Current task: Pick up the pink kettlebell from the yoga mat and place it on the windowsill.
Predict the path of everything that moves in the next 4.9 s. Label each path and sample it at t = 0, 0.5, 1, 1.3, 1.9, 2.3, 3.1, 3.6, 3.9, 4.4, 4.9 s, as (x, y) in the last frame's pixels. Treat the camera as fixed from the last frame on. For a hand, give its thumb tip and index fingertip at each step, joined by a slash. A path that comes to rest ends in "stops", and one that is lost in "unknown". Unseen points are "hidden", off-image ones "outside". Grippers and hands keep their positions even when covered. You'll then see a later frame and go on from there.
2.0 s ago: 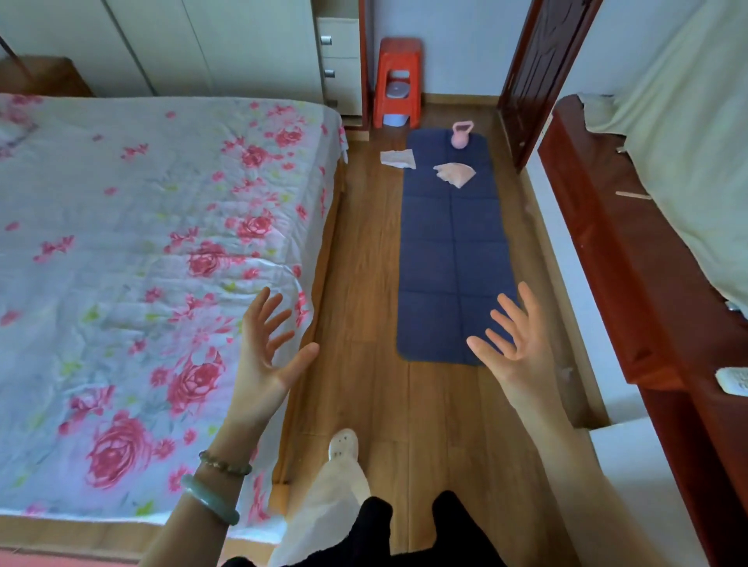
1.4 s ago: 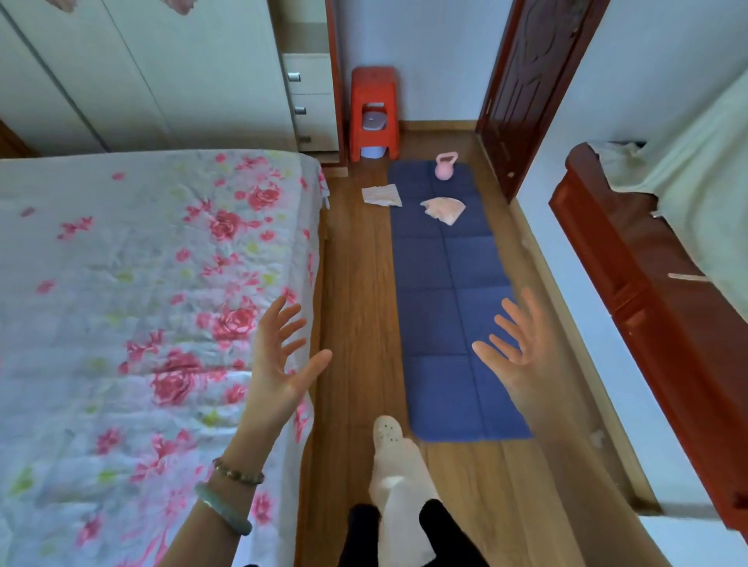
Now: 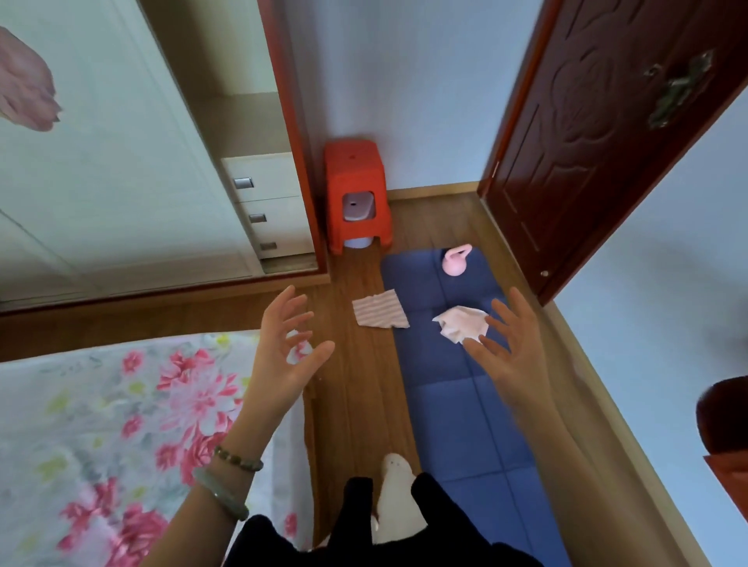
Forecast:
pink kettlebell: (455, 262) (455, 262) (455, 262) (455, 262) (455, 262) (455, 262) (455, 262) (455, 260) (452, 261) (445, 252) (455, 209)
left hand: (335, 340)/(297, 286) (365, 189)/(342, 156) (368, 142)/(355, 114) (356, 115)/(354, 88) (383, 118)/(390, 103) (418, 130)/(426, 123) (446, 231)/(452, 229) (456, 242)/(468, 249) (456, 244)/(460, 249) (444, 231)/(448, 234) (458, 181)/(463, 185)
right hand: (464, 341)/(506, 289) (452, 203)/(480, 166) (445, 164)/(473, 143) (423, 142)/(454, 124) (425, 135)/(457, 126) (446, 151)/(476, 145) (455, 241)/(471, 243) (445, 251)/(451, 256) (449, 257)/(449, 257) (448, 247)/(448, 245) (459, 193)/(458, 193)

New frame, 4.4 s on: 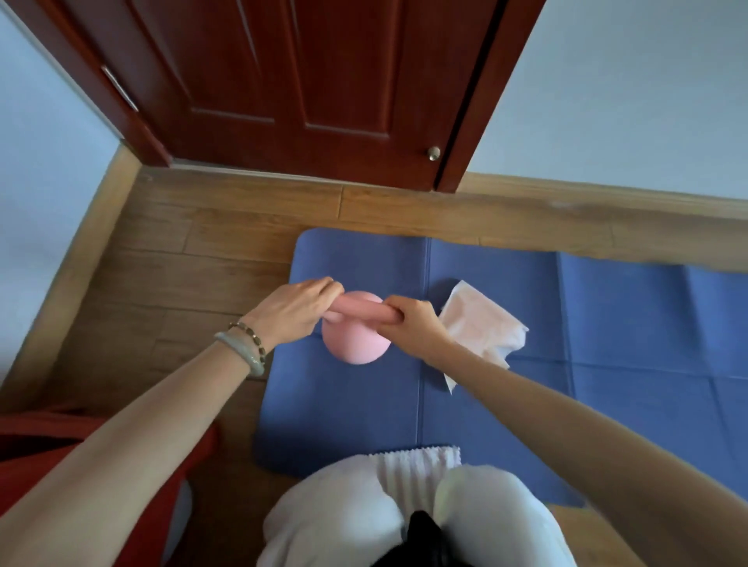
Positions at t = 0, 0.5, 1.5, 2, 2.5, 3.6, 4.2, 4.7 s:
pink kettlebell: (356, 327) (637, 340) hidden hidden hidden hidden hidden hidden
left hand: (310, 310)/(329, 302) (590, 210)/(667, 194) unknown

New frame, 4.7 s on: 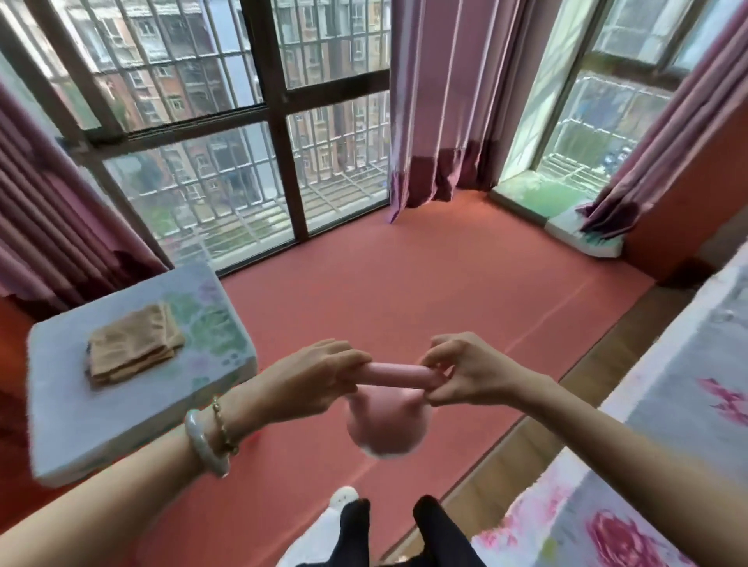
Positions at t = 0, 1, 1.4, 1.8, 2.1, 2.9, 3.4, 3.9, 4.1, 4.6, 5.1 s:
pink kettlebell: (388, 412) (436, 175) (454, 134) (475, 103) (497, 93) (543, 66) (567, 76) (562, 124) (557, 140) (548, 165) (538, 178)
left hand: (356, 385)/(372, 360) (423, 165)/(433, 158) (444, 130)/(452, 124) (469, 99)/(477, 95) (492, 90)/(500, 88) (538, 64)/(545, 61) (560, 71)/(566, 73) (556, 121)/(560, 122) (551, 136)/(556, 137) (535, 166)/(542, 163) (523, 182)/(527, 180)
right hand: (431, 394)/(424, 380) (456, 173)/(453, 170) (467, 128)/(467, 130) (485, 100)/(488, 99) (507, 89)/(512, 93) (553, 68)/(555, 70) (575, 78)/(575, 79) (569, 124)/(569, 126) (563, 141)/(563, 143) (551, 172)/(550, 171) (539, 182)/(538, 182)

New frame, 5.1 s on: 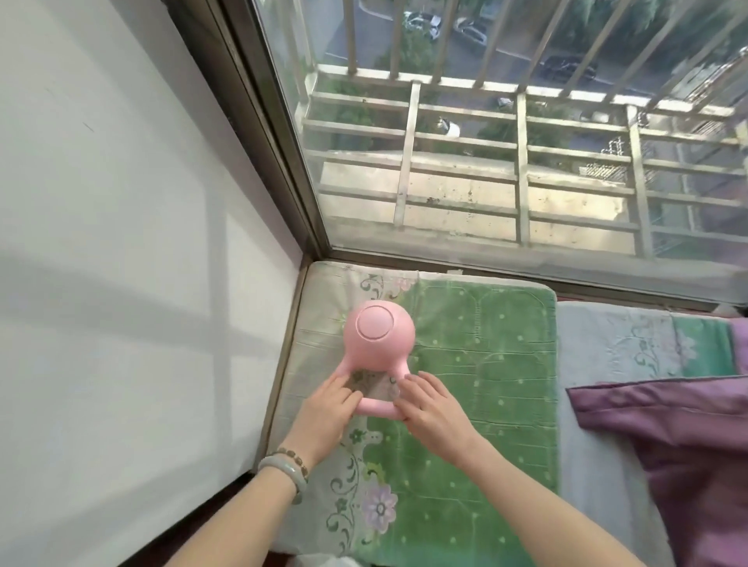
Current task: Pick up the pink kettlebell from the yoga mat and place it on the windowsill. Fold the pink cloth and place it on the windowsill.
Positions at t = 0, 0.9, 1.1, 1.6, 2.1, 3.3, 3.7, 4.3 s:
pink kettlebell: (379, 348) (404, 426) (404, 426) (404, 426) hidden hidden hidden hidden
left hand: (342, 431)/(355, 414) (634, 410)/(579, 268) unknown
right hand: (407, 410)/(404, 410) outside unknown

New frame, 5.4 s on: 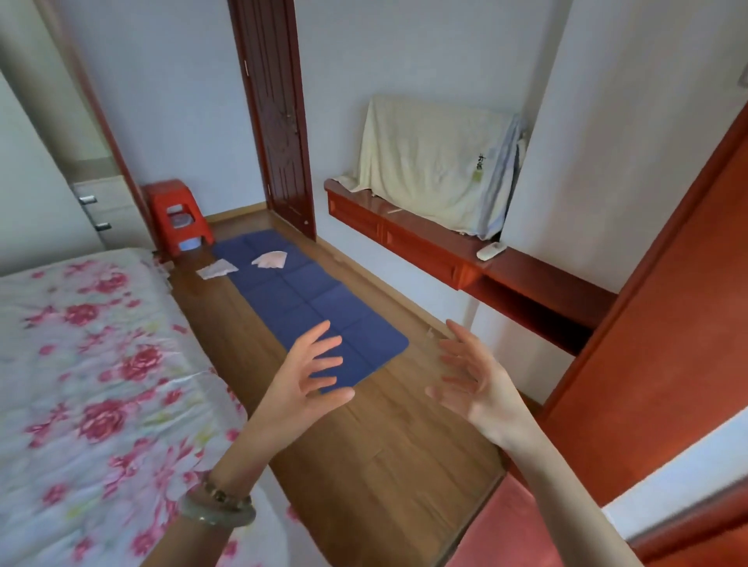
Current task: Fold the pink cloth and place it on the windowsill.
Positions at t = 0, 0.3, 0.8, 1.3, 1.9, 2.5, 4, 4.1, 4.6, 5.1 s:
left hand: (357, 391)/(332, 325) (362, 292)/(334, 257) (317, 238)/(290, 221) (227, 197)/(211, 180) (193, 172)/(183, 163) (174, 157)/(167, 148) (236, 195)/(238, 195) (241, 204)/(242, 205) (255, 253)/(257, 251) (261, 257)/(262, 258)
right hand: (422, 391)/(444, 318) (401, 291)/(409, 244) (341, 222)/(338, 195) (258, 187)/(259, 166) (222, 166)/(225, 150) (199, 153)/(203, 141) (251, 194)/(259, 193) (257, 205)/(265, 205) (272, 253)/(278, 251) (274, 261)/(276, 258)

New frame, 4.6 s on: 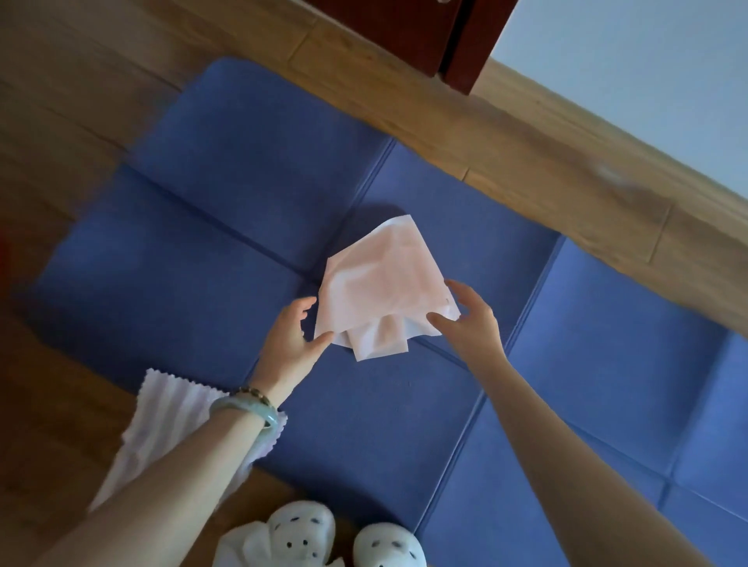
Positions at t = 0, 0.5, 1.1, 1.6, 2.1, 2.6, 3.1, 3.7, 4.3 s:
left hand: (333, 331)/(315, 298) (340, 305)/(340, 301) unknown
right hand: (431, 313)/(443, 279) (409, 301)/(401, 275) unknown

